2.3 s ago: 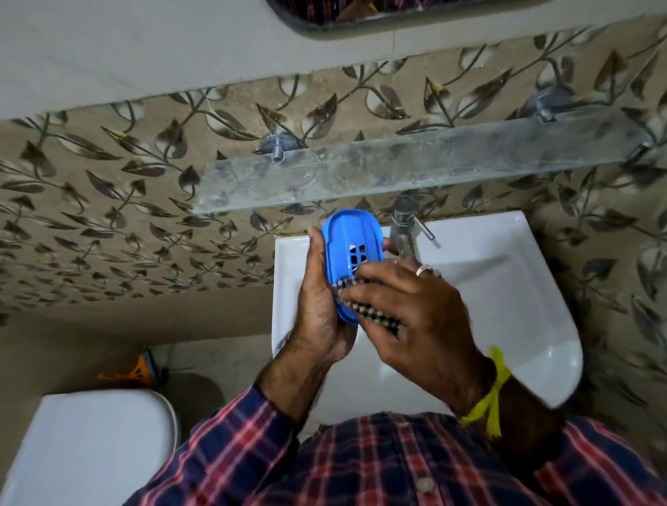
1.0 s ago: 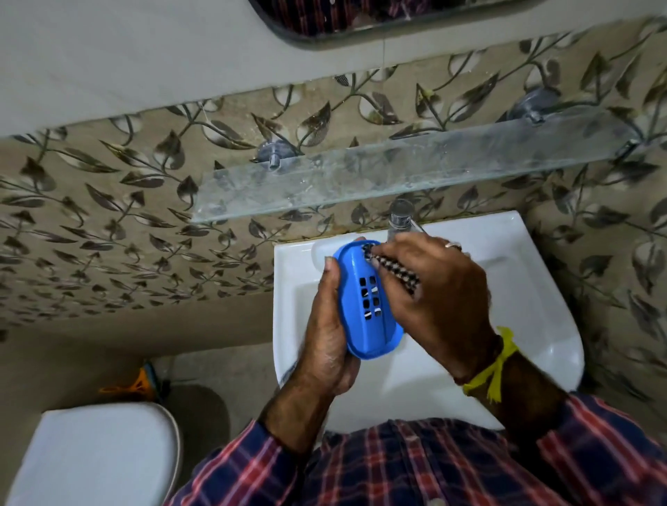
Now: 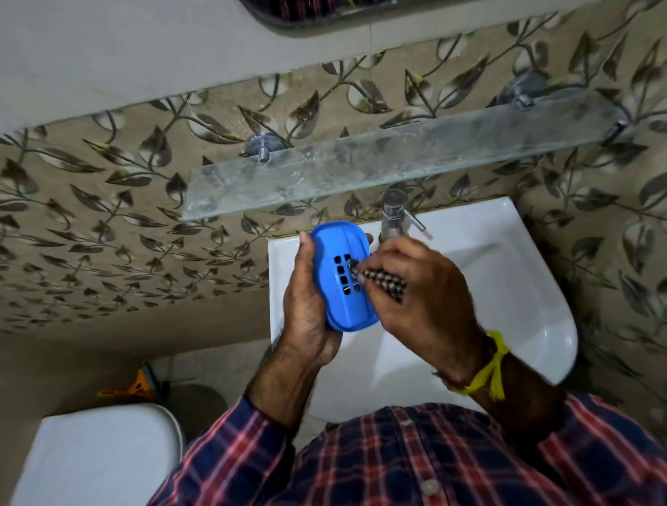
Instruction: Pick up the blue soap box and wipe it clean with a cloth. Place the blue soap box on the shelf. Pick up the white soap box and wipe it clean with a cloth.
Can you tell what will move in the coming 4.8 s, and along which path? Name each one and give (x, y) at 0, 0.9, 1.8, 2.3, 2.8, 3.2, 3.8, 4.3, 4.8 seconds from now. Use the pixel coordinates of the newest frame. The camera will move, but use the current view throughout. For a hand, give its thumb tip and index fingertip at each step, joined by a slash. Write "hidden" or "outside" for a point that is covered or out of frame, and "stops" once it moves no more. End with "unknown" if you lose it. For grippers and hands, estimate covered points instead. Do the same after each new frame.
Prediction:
blue slotted soap box: (346, 275) (349, 269) (334, 219) (366, 155) (360, 156) stops
white soap box with cartoon sticker: (333, 236) (333, 236) (333, 236) (333, 236) (333, 236) (333, 236) (333, 235) (360, 247) (417, 275)
black and white checkered cloth: (384, 280) (382, 320) (424, 286) (420, 287) (436, 287) (419, 292) (442, 297) (443, 306) (411, 282)
left hand: (311, 237)/(363, 243) (319, 235)/(361, 241) (348, 215)/(334, 180) (396, 191)/(355, 80) (369, 176)/(310, 99) (342, 267)/(326, 250) (341, 267)/(317, 229) (331, 293)/(363, 269) (389, 299)/(357, 249)
right hand: (365, 279)/(361, 267) (353, 332)/(353, 325) (392, 245)/(390, 240) (395, 258)/(395, 240) (411, 257)/(414, 241) (398, 265)/(397, 255) (423, 269)/(428, 257) (422, 280)/(426, 266) (392, 280)/(390, 262)

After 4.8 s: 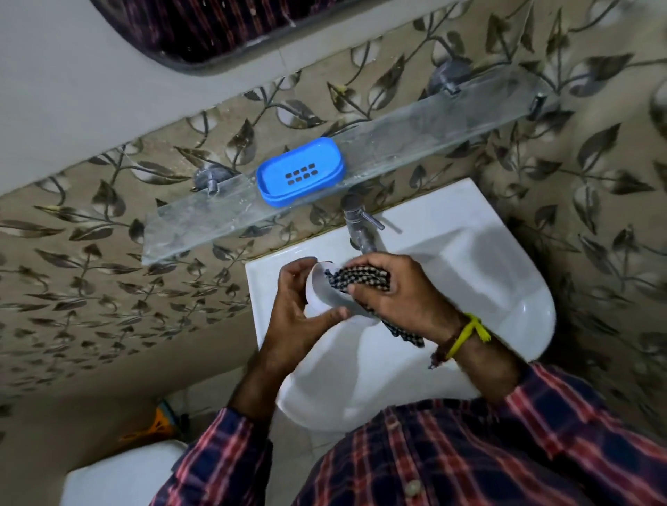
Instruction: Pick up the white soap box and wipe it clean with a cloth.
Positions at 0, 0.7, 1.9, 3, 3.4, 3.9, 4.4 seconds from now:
white soap box with cartoon sticker: (333, 292) (341, 342) (332, 327) (331, 335) (335, 324) (325, 308) (318, 302)
black and white checkered cloth: (370, 286) (365, 333) (358, 353) (365, 338) (369, 333) (373, 338) (363, 346)
left hand: (349, 306)/(316, 262) (311, 284)/(342, 270) (313, 271)/(345, 266) (304, 282)/(338, 268) (310, 271)/(341, 257) (304, 272)/(309, 233) (301, 272)/(340, 275)
right hand: (351, 287)/(347, 270) (334, 305)/(318, 301) (342, 365)/(331, 374) (324, 310)/(334, 317) (328, 289)/(332, 302) (331, 294)/(347, 314) (315, 310)/(330, 319)

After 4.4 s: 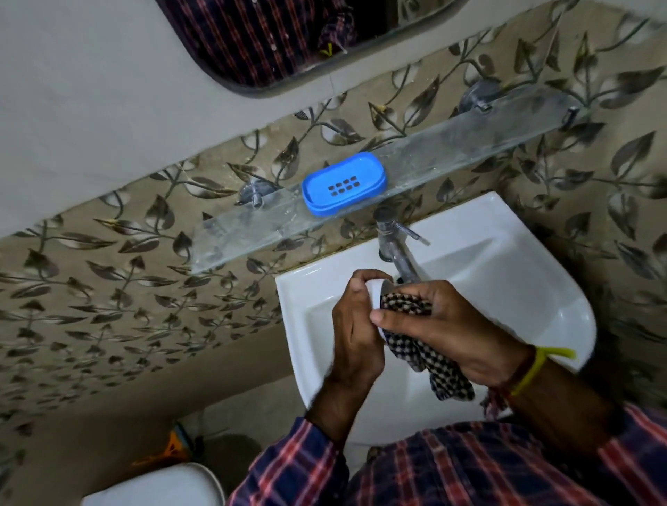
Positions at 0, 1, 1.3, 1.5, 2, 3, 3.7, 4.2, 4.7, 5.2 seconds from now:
white soap box with cartoon sticker: (378, 299) (399, 336) (393, 341) (377, 331) (372, 307) (366, 297) (369, 317) (347, 305) (357, 321) (346, 321)
black and white checkered cloth: (419, 345) (400, 305) (392, 314) (387, 338) (388, 346) (386, 313) (373, 293) (418, 270) (373, 300) (369, 304)
left hand: (356, 273)/(388, 278) (355, 284)/(411, 281) (350, 292)/(405, 285) (340, 284)/(394, 288) (330, 270)/(379, 273) (323, 255)/(357, 256) (333, 259)/(384, 259) (370, 298)/(352, 269) (356, 324)/(352, 313) (344, 310)/(346, 305)
right hand: (371, 310)/(382, 321) (384, 308)/(374, 293) (389, 314)/(374, 306) (390, 333)/(368, 329) (386, 350)/(371, 348) (388, 317)/(378, 312) (364, 293)/(358, 278) (392, 272)/(395, 258) (367, 301)/(355, 290) (359, 304)/(347, 293)

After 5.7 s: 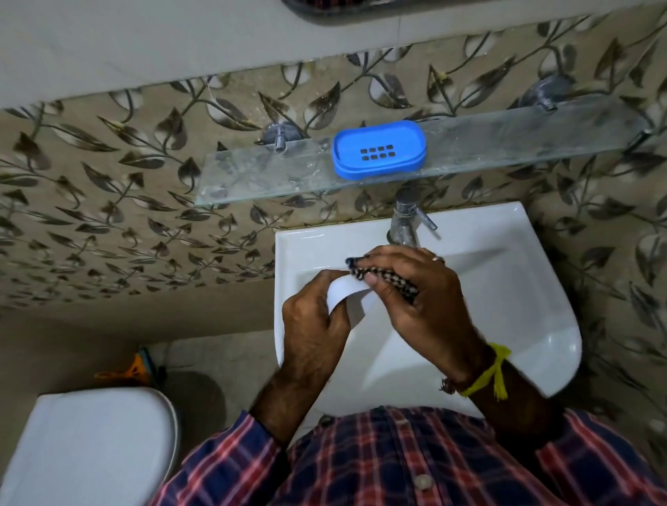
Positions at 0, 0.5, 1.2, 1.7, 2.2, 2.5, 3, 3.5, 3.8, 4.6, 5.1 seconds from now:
white soap box with cartoon sticker: (350, 297) (350, 283) (337, 286) (349, 284) (358, 272) (350, 274) (356, 264) (348, 267) (353, 252) (340, 241) (357, 231)
black and white checkered cloth: (391, 280) (399, 272) (363, 288) (385, 269) (387, 265) (378, 266) (390, 253) (375, 249) (393, 247) (399, 241) (406, 234)
left hand: (341, 284)/(352, 271) (335, 269)/(346, 252) (328, 283)/(334, 273) (332, 280)/(335, 276) (342, 284)/(349, 265) (329, 282)/(341, 259) (340, 276)/(343, 259) (349, 250)/(346, 255) (345, 243)/(348, 235) (330, 210)/(316, 208) (349, 205)/(356, 223)
right hand: (373, 270)/(364, 259) (371, 271)/(379, 249) (370, 284)/(355, 258) (385, 263)/(375, 246) (394, 261)/(383, 240) (388, 265)/(372, 242) (386, 249)/(381, 225) (373, 245)/(365, 224) (383, 240)/(384, 218) (385, 234)/(390, 215) (407, 230)/(407, 207)

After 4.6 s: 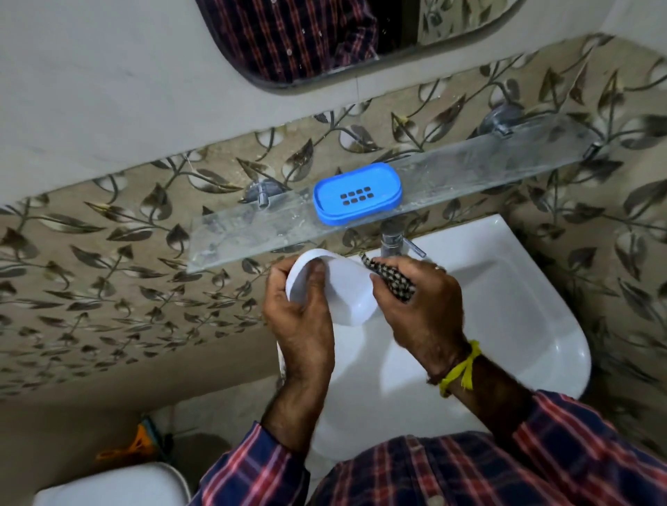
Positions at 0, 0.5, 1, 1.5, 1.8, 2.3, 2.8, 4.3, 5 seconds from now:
white soap box with cartoon sticker: (335, 288) (349, 274) (353, 306) (346, 322) (343, 319) (341, 309) (341, 312) (340, 323) (341, 313)
black and white checkered cloth: (391, 278) (398, 272) (430, 283) (360, 316) (356, 336) (351, 354) (363, 345) (364, 351) (357, 371)
left hand: (320, 260)/(306, 260) (337, 252)/(347, 265) (324, 281)/(358, 275) (315, 289)/(353, 275) (311, 288)/(346, 273) (305, 283)/(363, 284) (298, 281)/(363, 286) (307, 287)/(364, 292) (297, 282)/(361, 293)
right hand: (377, 272)/(378, 254) (397, 267)/(393, 247) (409, 273)/(409, 261) (358, 312)/(340, 296) (359, 329)/(340, 314) (349, 341)/(334, 331) (363, 334)/(347, 322) (364, 340)/(349, 326) (359, 358)/(346, 346)

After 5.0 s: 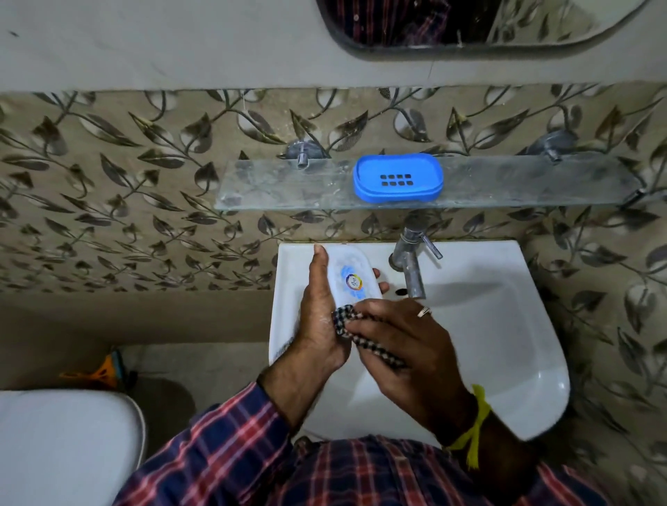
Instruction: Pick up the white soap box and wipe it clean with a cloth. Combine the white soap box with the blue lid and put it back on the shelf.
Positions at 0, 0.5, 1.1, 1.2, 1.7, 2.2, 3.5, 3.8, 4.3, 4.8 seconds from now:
blue slotted soap box: (397, 178) (397, 178) (397, 178) (397, 178) (397, 178) (397, 178) (397, 178) (397, 178) (403, 179) (444, 202)
white soap box with cartoon sticker: (354, 287) (352, 294) (326, 319) (327, 325) (316, 338) (319, 338) (331, 270) (364, 260) (357, 181) (361, 189)
black and white checkered cloth: (365, 340) (406, 308) (462, 353) (459, 359) (391, 340) (346, 337) (360, 259) stops
left hand: (320, 246)/(377, 274) (331, 251)/(379, 272) (326, 288)/(304, 286) (326, 294)/(302, 290) (304, 313)/(316, 316) (317, 304)/(337, 316) (350, 295)/(313, 240) (383, 288)/(349, 221) (386, 214)/(333, 148) (358, 162)/(349, 122)
right hand: (364, 332)/(356, 316) (378, 316)/(367, 299) (419, 325)/(425, 316) (422, 330)/(428, 323) (402, 324)/(411, 318) (373, 311)/(387, 298) (375, 257)/(377, 249) (408, 231)/(413, 234) (407, 206)/(423, 150) (465, 188)/(465, 146)

